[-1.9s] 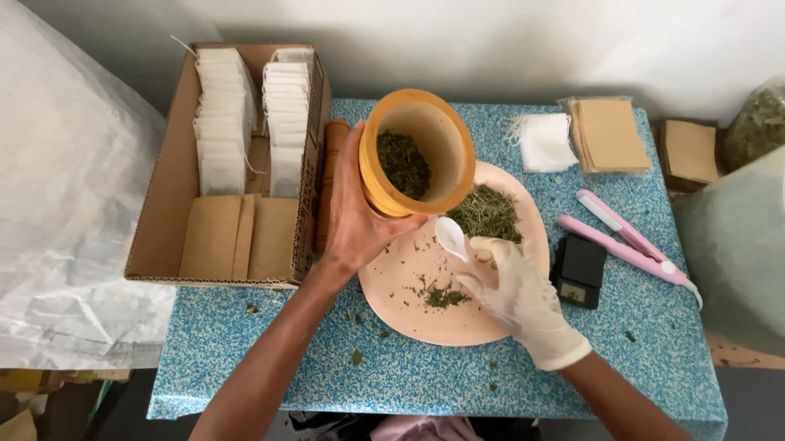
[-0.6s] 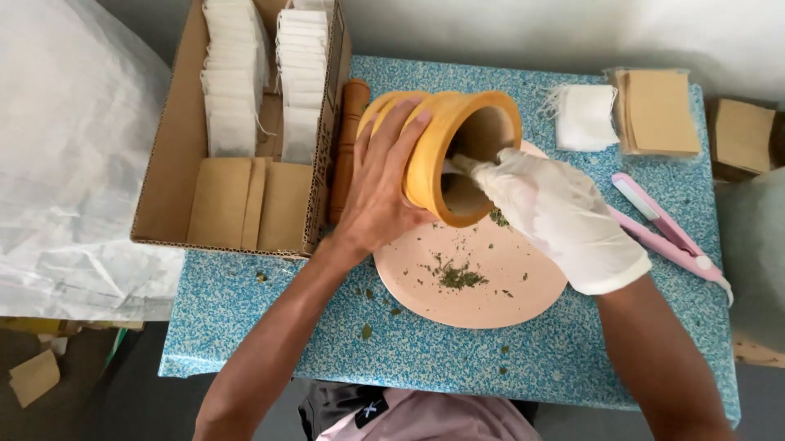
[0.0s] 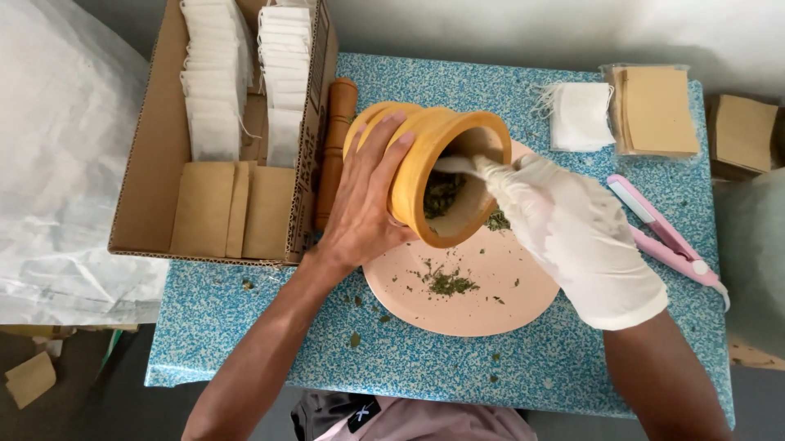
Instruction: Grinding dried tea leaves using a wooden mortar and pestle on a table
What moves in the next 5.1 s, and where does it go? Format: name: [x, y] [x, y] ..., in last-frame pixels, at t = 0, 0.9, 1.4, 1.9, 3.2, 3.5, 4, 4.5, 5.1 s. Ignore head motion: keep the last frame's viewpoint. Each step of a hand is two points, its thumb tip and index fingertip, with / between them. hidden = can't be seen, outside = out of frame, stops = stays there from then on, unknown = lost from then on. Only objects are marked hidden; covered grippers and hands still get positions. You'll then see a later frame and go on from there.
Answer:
white plastic spoon: [469, 167] [463, 209] [481, 206] [489, 188] [460, 215] [466, 209] [480, 200] [478, 199] [471, 225]
crushed green tea leaves: [442, 192] [454, 229] [457, 249] [460, 251] [456, 258] [457, 256] [459, 255] [460, 256] [458, 262]
left hand: [443, 233]/[409, 136] [425, 225]/[430, 162] [440, 222]/[432, 169] [442, 228]/[430, 171] [432, 233]/[426, 170] [428, 223]/[434, 175] [419, 254]/[442, 184] [421, 251]/[437, 181] [422, 239]/[450, 195]
right hand: [473, 156]/[473, 165] [505, 223]/[496, 214] [569, 187]/[544, 195] [511, 208]/[489, 200] [479, 223]/[450, 209] [494, 217]/[471, 208] [477, 225]/[467, 210] [499, 215]/[486, 206] [493, 239]/[478, 220]

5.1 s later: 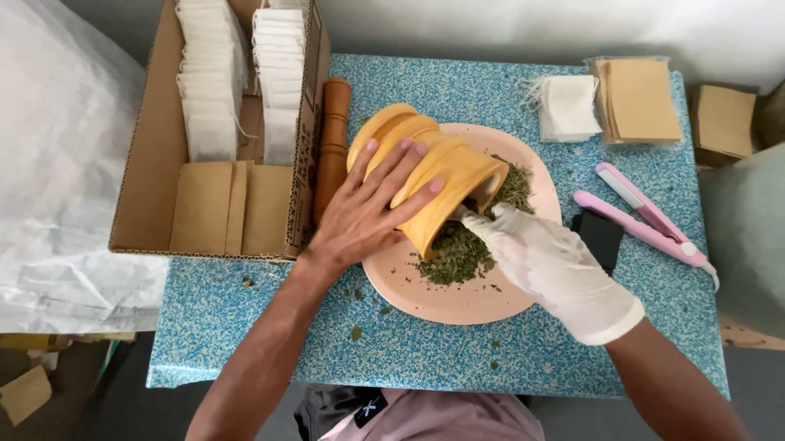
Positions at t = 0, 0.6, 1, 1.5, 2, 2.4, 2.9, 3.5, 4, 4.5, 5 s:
white plastic spoon: [466, 216] [476, 211] [461, 230] [458, 220] [460, 219] [458, 207] [450, 214] [464, 201] [451, 212] [481, 228] [477, 209]
left hand: [419, 232]/[444, 185] [396, 207]/[436, 176] [402, 212]/[436, 182] [421, 211]/[424, 178] [410, 246]/[438, 182] [417, 240]/[426, 178] [419, 239]/[425, 178] [404, 211]/[417, 180] [403, 244]/[430, 178] [397, 202]/[425, 176] [398, 202]/[435, 181]
right hand: [488, 228]/[473, 211] [474, 219]/[509, 209] [454, 210]/[489, 216] [468, 219]/[474, 240] [480, 250]/[464, 227] [461, 238]/[442, 216] [473, 234]/[456, 221] [472, 215]/[466, 214] [478, 221]/[465, 212] [513, 242]/[456, 225] [512, 235]/[468, 204]

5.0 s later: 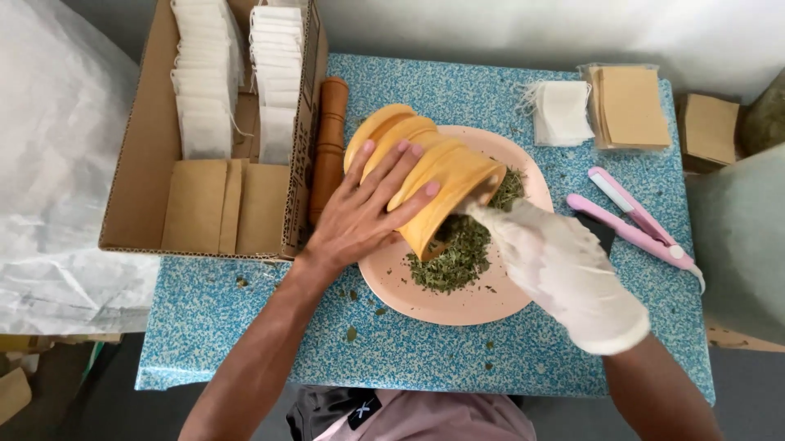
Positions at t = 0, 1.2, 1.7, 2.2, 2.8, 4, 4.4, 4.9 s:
yellow wooden mortar: [424, 175] [418, 172] [412, 164] [407, 84] [398, 51] [396, 69] stops
white plastic spoon: [473, 209] [484, 231] [503, 245] [482, 226] [483, 229] [541, 217] [531, 224] [509, 220]
left hand: [394, 202]/[432, 182] [393, 196]/[428, 181] [408, 215]/[407, 154] [441, 142]/[342, 65] [443, 88]/[349, 36] [401, 186]/[405, 160] stops
right hand: [508, 236]/[465, 205] [541, 261]/[544, 248] [524, 276]/[522, 264] [496, 247]/[491, 219] [500, 246]/[490, 220] [543, 218]/[534, 217] [520, 227]/[520, 227] [505, 227]/[499, 218]

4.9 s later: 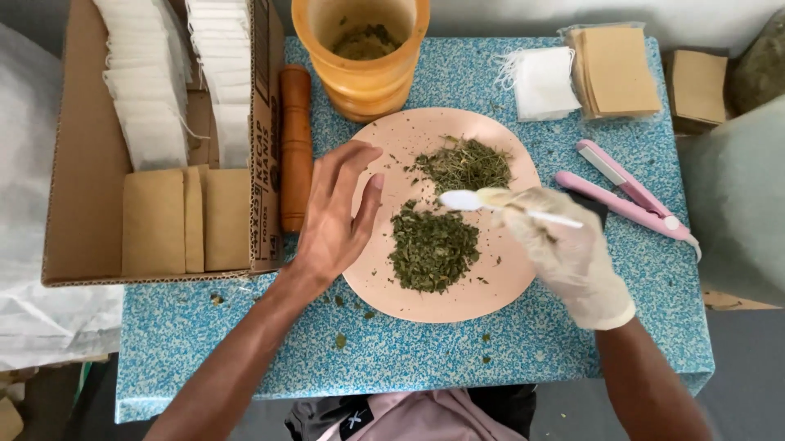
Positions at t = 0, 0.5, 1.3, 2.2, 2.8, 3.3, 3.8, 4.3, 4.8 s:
white plastic spoon: [498, 208] [463, 210] [517, 198] [523, 209] [510, 206] [497, 186] [511, 223] [489, 254] [471, 245]
crushed green tea leaves: [433, 249] [430, 247] [434, 246] [434, 246] [434, 246] [434, 246] [428, 248] [414, 245] [414, 248]
left hand: [376, 179]/[383, 152] [375, 185]/[383, 161] [372, 184]/[382, 163] [372, 184]/[384, 164] [379, 186]/[388, 166] [378, 188]/[389, 169] [381, 205]/[394, 174] [362, 196]/[388, 177] [362, 196]/[389, 178]
right hand: [494, 216]/[487, 206] [471, 211]/[467, 210] [529, 204]/[523, 200] [518, 216]/[513, 212] [514, 211]/[505, 207] [494, 193]/[488, 183] [522, 217]/[498, 215] [498, 265]/[487, 254] [483, 253]/[468, 241]

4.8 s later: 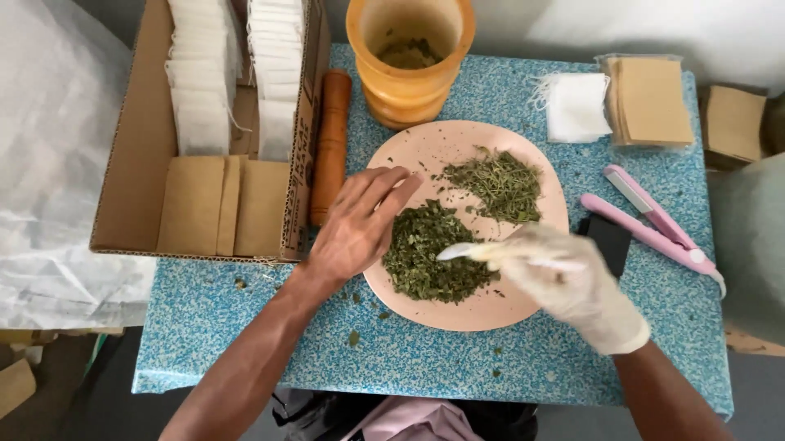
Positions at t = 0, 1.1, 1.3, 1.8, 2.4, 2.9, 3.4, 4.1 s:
white plastic spoon: [493, 255] [465, 243] [492, 235] [520, 226] [496, 191] [493, 196] [530, 204] [496, 196]
left hand: [391, 198]/[419, 183] [392, 192]/[426, 181] [385, 191]/[421, 179] [379, 195]/[421, 180] [378, 195]/[418, 181] [378, 196]/[419, 181] [378, 194]/[421, 179] [375, 212]/[415, 181]
right hand: [504, 264]/[491, 251] [481, 254]/[465, 238] [507, 246]/[487, 231] [526, 220]/[504, 222] [494, 193]/[486, 182] [498, 194]/[482, 185] [539, 205]/[526, 199] [509, 198]/[493, 182]

